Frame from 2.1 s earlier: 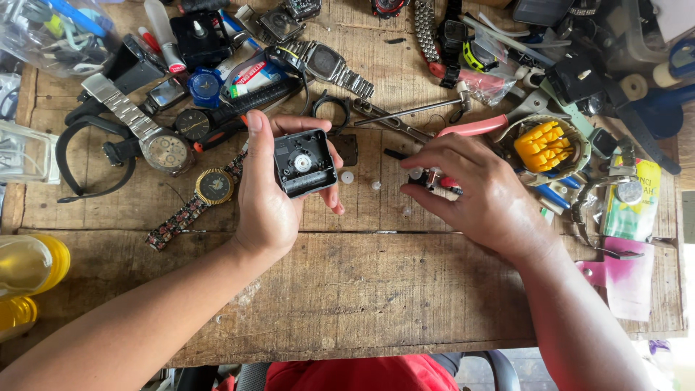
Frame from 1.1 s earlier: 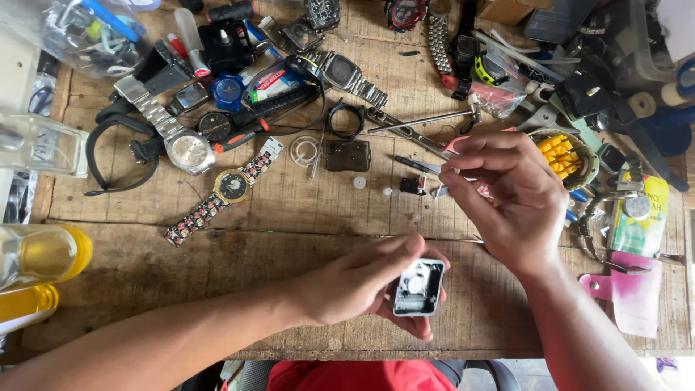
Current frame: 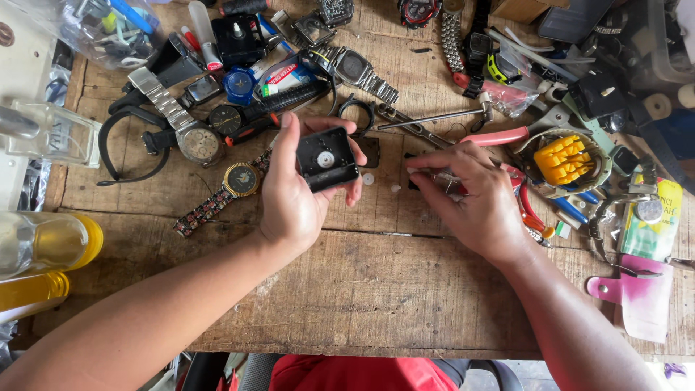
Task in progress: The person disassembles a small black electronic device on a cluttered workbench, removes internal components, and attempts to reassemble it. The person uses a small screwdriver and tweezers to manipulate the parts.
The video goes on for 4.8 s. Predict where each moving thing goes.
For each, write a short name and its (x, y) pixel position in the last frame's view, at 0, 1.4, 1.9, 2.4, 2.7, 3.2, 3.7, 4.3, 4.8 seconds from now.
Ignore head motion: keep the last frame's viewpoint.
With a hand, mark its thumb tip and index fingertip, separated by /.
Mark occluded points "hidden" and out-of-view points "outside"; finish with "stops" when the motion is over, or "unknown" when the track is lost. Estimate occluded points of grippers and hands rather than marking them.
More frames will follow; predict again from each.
small black copper coil assembly: (416, 181) (416, 181) (425, 185) (497, 141) (470, 157) (491, 141) (424, 177) stops
right hand: (418, 178)/(413, 163) (436, 202)/(438, 191) (426, 199)/(425, 173) (503, 151)/(507, 134) (470, 171)/(473, 148) (491, 155)/(501, 135) (454, 187)/(452, 164) (501, 164)/(503, 161) (448, 183)/(447, 176)

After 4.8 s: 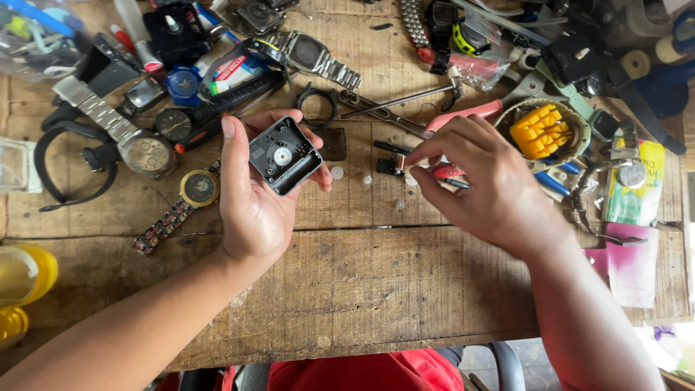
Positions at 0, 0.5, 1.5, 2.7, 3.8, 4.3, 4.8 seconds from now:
black clock movement case: (285, 155) (273, 152) (358, 193) (368, 194) (331, 178) (302, 165) (310, 170)
white plastic gear: (337, 173) (343, 177) (359, 188) (387, 186) (435, 131) hidden hidden
left hand: (229, 125)/(298, 121) (212, 123)/(281, 116) (338, 172)/(365, 159) (343, 181)/(376, 161) (292, 142)/(359, 147) (249, 125)/(325, 133) (261, 126)/(336, 140)
right hand: (416, 170)/(414, 163) (340, 180)/(341, 169) (371, 195)/(374, 189) (400, 184)/(399, 176) (450, 129)/(450, 127) (412, 170)/(419, 168) (415, 188)/(415, 177)

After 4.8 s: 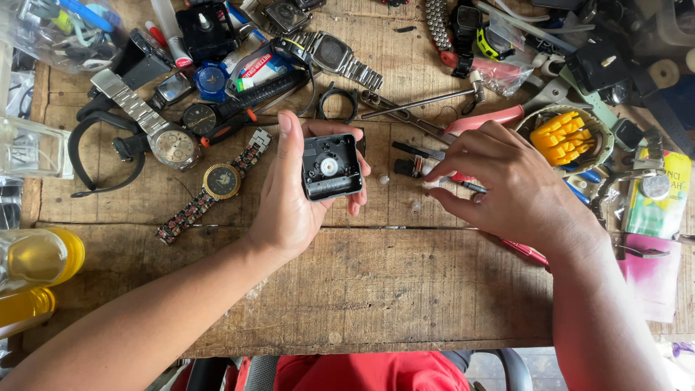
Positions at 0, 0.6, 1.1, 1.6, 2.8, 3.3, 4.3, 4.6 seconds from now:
black clock movement case: (331, 166) (388, 194) (392, 198) (389, 199) (393, 202) (393, 205) stops
white plastic gear: (430, 185) (427, 170) (389, 195) (390, 196) (388, 194) (388, 204) hidden hidden
left hand: (286, 121)/(357, 138) (366, 176)/(395, 165) (378, 191)/(392, 166) (379, 191)/(392, 169) (381, 189)/(393, 171) (382, 194)/(393, 175) (386, 193)/(398, 173) (392, 197)/(401, 184)
right hand: (432, 189)/(432, 179) (439, 171)/(445, 156) (396, 203)/(398, 190) (402, 202)/(403, 192) (396, 200)/(402, 191) (394, 200)/(394, 190) (398, 200)/(402, 195) (395, 205)/(401, 197)

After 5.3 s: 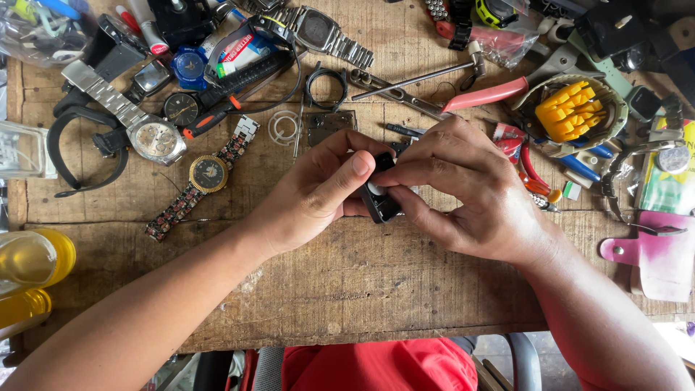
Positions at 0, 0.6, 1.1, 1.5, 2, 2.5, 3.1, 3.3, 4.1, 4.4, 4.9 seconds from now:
black clock movement case: (381, 190) (383, 191) (335, 153) (318, 147) (320, 150) (346, 159) (379, 183) (379, 184) (386, 192) stops
white plastic gear: hidden hidden hidden hidden (429, 153) (426, 136) (377, 181) (376, 183) (381, 181) (386, 170) (394, 173)
white plastic gear: (376, 187) (396, 181) (411, 177) (422, 174) (422, 174) (422, 174) (422, 174) hidden hidden hidden hidden
left hand: (365, 163)/(385, 158) (367, 163)/(386, 159) (287, 118)/(355, 117) (263, 107)/(339, 114) (264, 107)/(343, 117) (303, 121)/(367, 125) (360, 166)/(378, 155) (361, 167)/(376, 156) (371, 178)/(379, 163) (373, 176)/(384, 162) (366, 178)/(382, 160)
right hand: (394, 191)/(383, 178) (388, 196)/(385, 180) (434, 153)/(442, 150) (421, 155)/(422, 148) (428, 162)/(420, 148) (436, 135)/(438, 129) (389, 184)/(391, 171) (387, 184)/(389, 174) (389, 190)/(384, 166) (400, 177)/(392, 160) (406, 177)/(408, 167)

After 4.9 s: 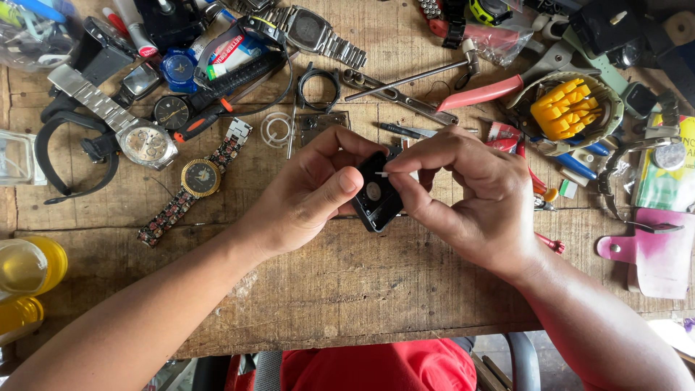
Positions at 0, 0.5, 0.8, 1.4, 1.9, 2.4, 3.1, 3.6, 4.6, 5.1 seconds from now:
black clock movement case: (377, 192) (373, 189) (373, 189) (369, 184) (372, 185) (370, 186) (369, 186) (372, 186) (320, 155) (320, 153)
white plastic gear: (383, 174) (368, 187) (365, 191) (363, 189) (361, 187) (361, 187) (362, 189) (359, 191) (308, 154) (308, 153)
left hand: (355, 180)/(373, 161) (355, 172)/(372, 160) (359, 174)/(375, 159) (354, 163)/(365, 155) (344, 174)/(366, 155) (344, 177)/(369, 154) (341, 179)/(369, 156) (342, 178)/(370, 155) (270, 105)/(351, 125) (269, 105)/(351, 119)
right hand: (395, 178)/(398, 167) (382, 198)/(377, 189) (381, 198)/(373, 189) (384, 200)/(370, 184) (392, 204)/(366, 177) (386, 216)/(364, 195) (389, 213)/(367, 193) (386, 210)/(365, 184) (430, 167)/(423, 157) (370, 174)/(375, 163)

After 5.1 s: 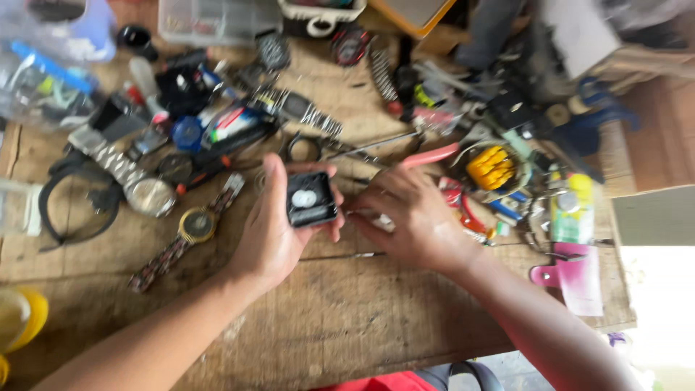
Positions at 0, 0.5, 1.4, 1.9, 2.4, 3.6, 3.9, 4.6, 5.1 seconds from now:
black clock movement case: (311, 199) (315, 200) (318, 203) (343, 226) (356, 225) stops
white plastic gear: (301, 199) (305, 199) (308, 202) (333, 226) (346, 225) stops
small white gear with shaft: (350, 213) (379, 174) (409, 178) (383, 192) (378, 188) (367, 206) (362, 216) (355, 225) hidden
left hand: (272, 162)/(334, 173) (278, 161)/(340, 175) (283, 163)/(344, 179) (317, 188)/(366, 199) (333, 199)/(368, 198) (331, 205)/(358, 192) (331, 207)/(359, 193) (336, 212)/(359, 194) (332, 205)/(359, 192)
right hand: (350, 216)/(353, 207) (396, 181)/(395, 172) (407, 185)/(416, 175) (387, 202)/(396, 187) (393, 201)/(390, 180) (376, 222)/(382, 199) (375, 233)/(373, 210) (366, 238)/(363, 217) (376, 229)/(362, 217)

